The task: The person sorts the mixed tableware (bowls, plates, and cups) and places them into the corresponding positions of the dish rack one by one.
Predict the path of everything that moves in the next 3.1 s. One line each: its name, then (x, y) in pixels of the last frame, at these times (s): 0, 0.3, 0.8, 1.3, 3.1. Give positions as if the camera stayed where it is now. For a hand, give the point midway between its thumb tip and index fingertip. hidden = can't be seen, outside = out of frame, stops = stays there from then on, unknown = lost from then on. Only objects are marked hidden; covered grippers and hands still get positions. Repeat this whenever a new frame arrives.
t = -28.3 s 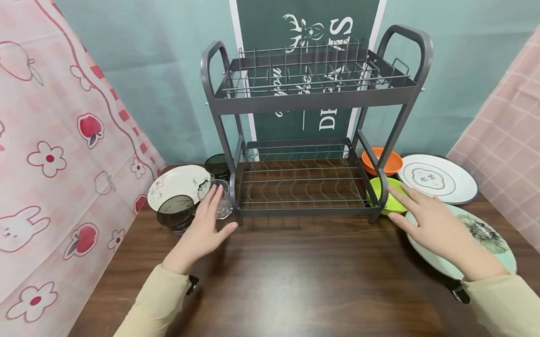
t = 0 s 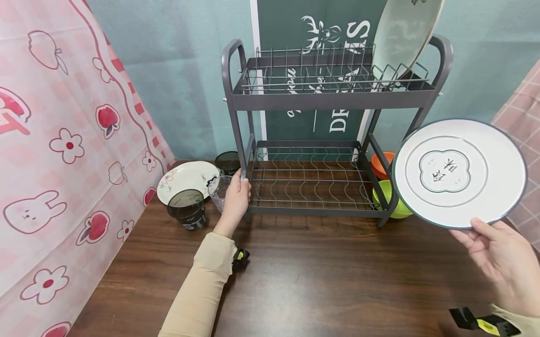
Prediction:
white blue-rimmed plate with Chinese characters: (459, 174) (453, 170) (441, 156) (440, 137) hidden
right hand: (486, 218) (477, 211) (465, 197) (459, 182) unknown

